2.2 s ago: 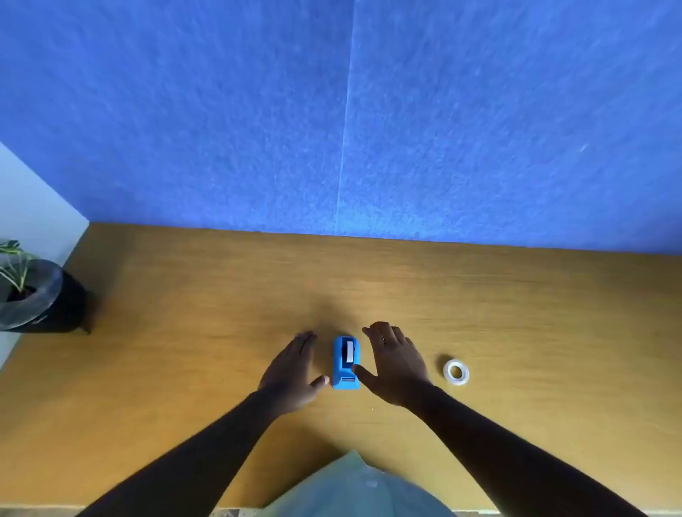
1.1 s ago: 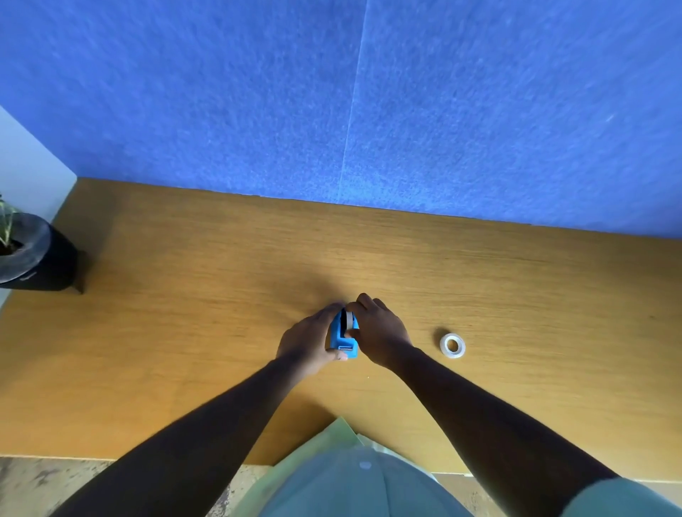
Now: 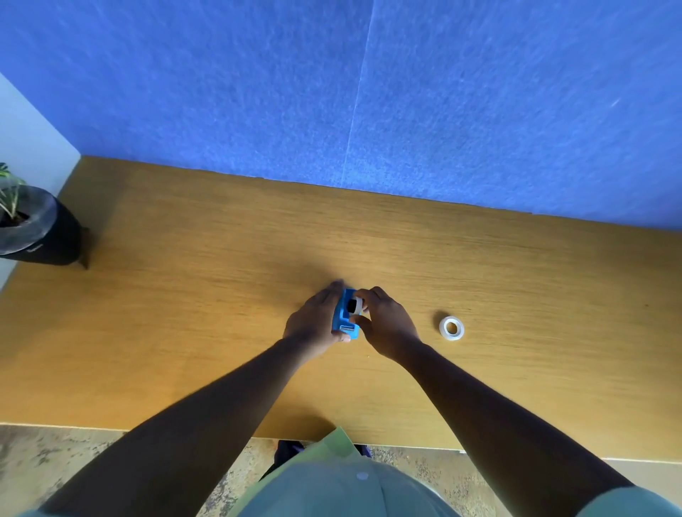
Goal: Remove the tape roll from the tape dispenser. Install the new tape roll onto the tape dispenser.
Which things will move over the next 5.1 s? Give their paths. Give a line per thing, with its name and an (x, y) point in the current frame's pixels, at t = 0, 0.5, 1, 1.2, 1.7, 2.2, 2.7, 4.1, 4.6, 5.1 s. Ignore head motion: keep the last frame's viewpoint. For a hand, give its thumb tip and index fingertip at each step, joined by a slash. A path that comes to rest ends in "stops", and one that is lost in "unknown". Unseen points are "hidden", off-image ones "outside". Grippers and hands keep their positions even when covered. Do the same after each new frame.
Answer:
blue tape dispenser: (345, 316) (376, 334) stops
thin white tape roll: (358, 306) (356, 308) (357, 307) (362, 304) (360, 306) (366, 304) (376, 306) (398, 318) (416, 329) (416, 329)
black dispenser spindle: (352, 306) (351, 307) (360, 307) (355, 304) (363, 305) (370, 303) (377, 306) (407, 313) (418, 319) (390, 314)
left hand: (349, 337)/(341, 277) (344, 318)/(338, 295) (354, 309)/(348, 301) (354, 309)/(349, 299) (353, 305)/(351, 297) (371, 308)/(362, 299) (371, 311)/(370, 304) (385, 314)/(385, 311) (388, 321)/(389, 318) (388, 322)/(388, 308)
right hand: (355, 317)/(355, 293) (354, 322)/(354, 296) (355, 323)/(359, 296) (365, 313)/(369, 293) (368, 314)/(367, 299) (370, 313)/(373, 304) (373, 312)/(383, 309) (414, 307)/(414, 304) (425, 316)/(423, 314) (403, 319)/(400, 315)

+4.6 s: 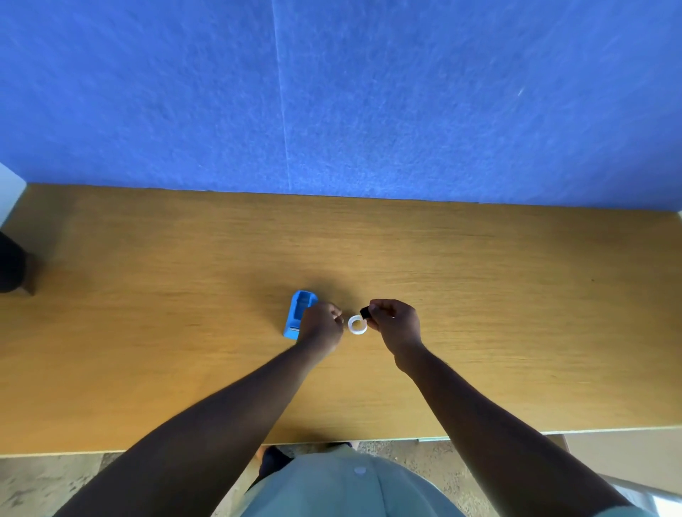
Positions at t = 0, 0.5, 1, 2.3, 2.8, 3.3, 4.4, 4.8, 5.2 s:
white tape roll: (405, 319) (405, 319) (401, 318) (347, 287) (339, 290) (337, 290) (325, 284) stops
black dispenser spindle: (365, 312) (334, 310) (324, 314) (334, 289) stops
left hand: (337, 318)/(339, 315) (333, 318)/(334, 305) (325, 321)/(326, 310) (333, 300)/(332, 284) (329, 304)/(324, 287) (329, 300)/(325, 281) stops
right hand: (373, 309)/(370, 308) (347, 313)/(345, 310) (393, 340)/(394, 299) (342, 297)/(348, 275) (335, 301)/(340, 275) (334, 304)/(339, 278) (338, 299)/(330, 278) (337, 297)/(337, 278) (334, 299)/(331, 285)

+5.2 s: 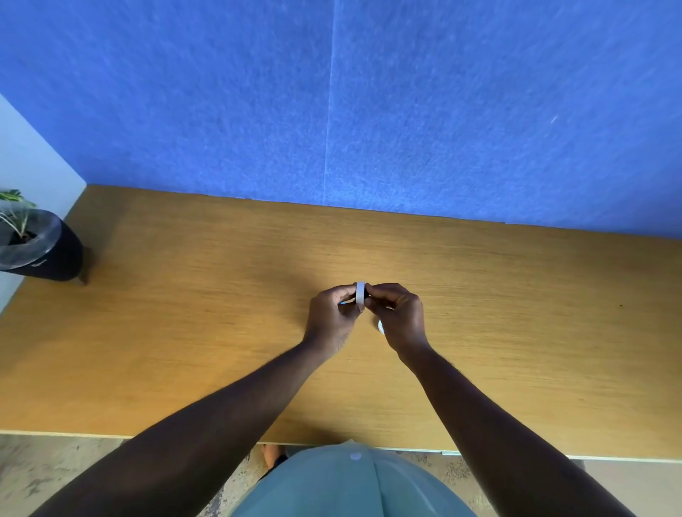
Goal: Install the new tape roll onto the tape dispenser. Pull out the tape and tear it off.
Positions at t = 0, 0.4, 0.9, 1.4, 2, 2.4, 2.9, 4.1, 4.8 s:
blue tape dispenser: (337, 333) (337, 333) (337, 333) (326, 317) (323, 314) (324, 311) (323, 311) (334, 321) (337, 326)
white tape roll: (360, 293) (353, 295) (356, 298) (344, 306) (339, 307) (336, 306) (335, 308) (334, 321) (341, 323)
black dispenser spindle: (367, 294) (359, 295) (350, 299) (339, 307) (334, 307) (331, 306) (330, 309) (334, 326) (340, 328)
left hand: (362, 304)/(361, 286) (356, 304)/(355, 287) (341, 317)/(343, 292) (323, 346)/(330, 292) (332, 344)/(325, 295) (330, 343)/(322, 293) (332, 343)/(324, 294) (351, 350)/(319, 326) (340, 319)/(320, 331)
right hand: (367, 305)/(365, 291) (363, 303)/(361, 288) (348, 307)/(356, 287) (339, 322)/(343, 294) (338, 323)/(337, 293) (334, 322)/(335, 295) (335, 323)/(333, 296) (358, 330)/(348, 312) (358, 321)/(358, 323)

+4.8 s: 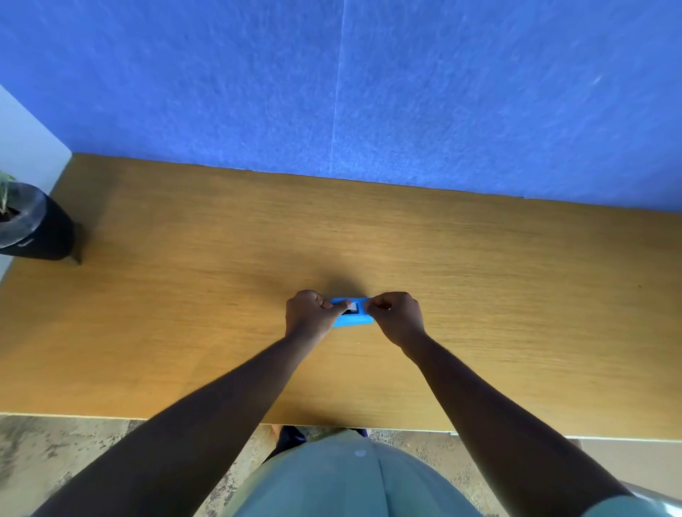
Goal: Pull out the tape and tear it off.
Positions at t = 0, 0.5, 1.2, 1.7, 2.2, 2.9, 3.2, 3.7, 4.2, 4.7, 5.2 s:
left hand: (350, 302)/(328, 314) (335, 307)/(333, 313) (348, 303)/(331, 314) (350, 305)/(332, 313) (344, 307)/(331, 313) (348, 304)/(333, 313) (347, 303)/(332, 311) (346, 307)/(332, 311) (335, 311)/(332, 312) stops
right hand: (368, 303)/(368, 305) (354, 302)/(359, 306) stops

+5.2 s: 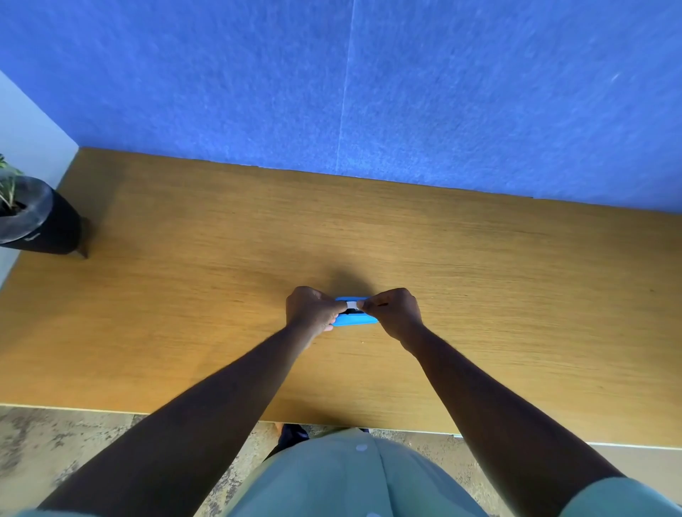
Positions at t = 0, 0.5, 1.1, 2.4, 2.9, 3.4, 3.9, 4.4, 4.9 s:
left hand: (345, 308)/(338, 311) (354, 307)/(339, 311) (347, 308)/(338, 312) (345, 311)/(336, 309) (344, 309)/(337, 307) (347, 309)/(335, 307) (345, 309)/(334, 307) (345, 310)/(333, 307) (357, 300)/(337, 309)

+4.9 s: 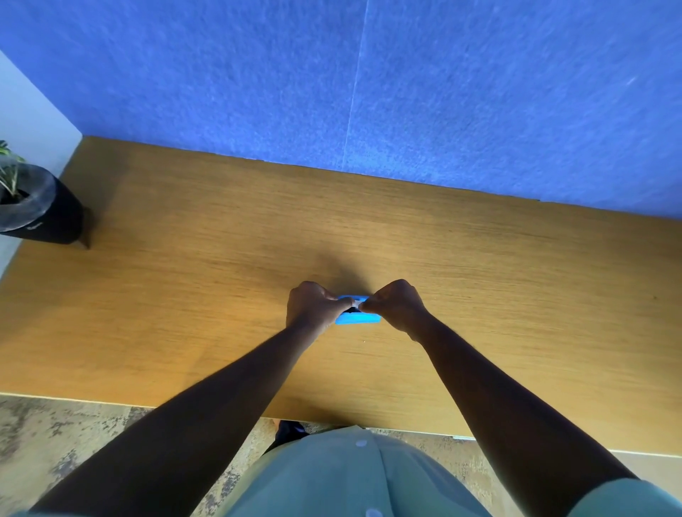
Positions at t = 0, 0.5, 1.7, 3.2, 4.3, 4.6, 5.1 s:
left hand: (360, 299)/(340, 307) (361, 302)/(341, 312) (348, 304)/(334, 309) (348, 306)/(336, 309) (359, 292)/(336, 306) (365, 303)/(334, 303) (337, 310)/(336, 313)
right hand: (358, 307)/(370, 310) (356, 306)/(371, 308) (349, 296)/(372, 309) (351, 298)/(367, 307) (363, 309)/(367, 305) stops

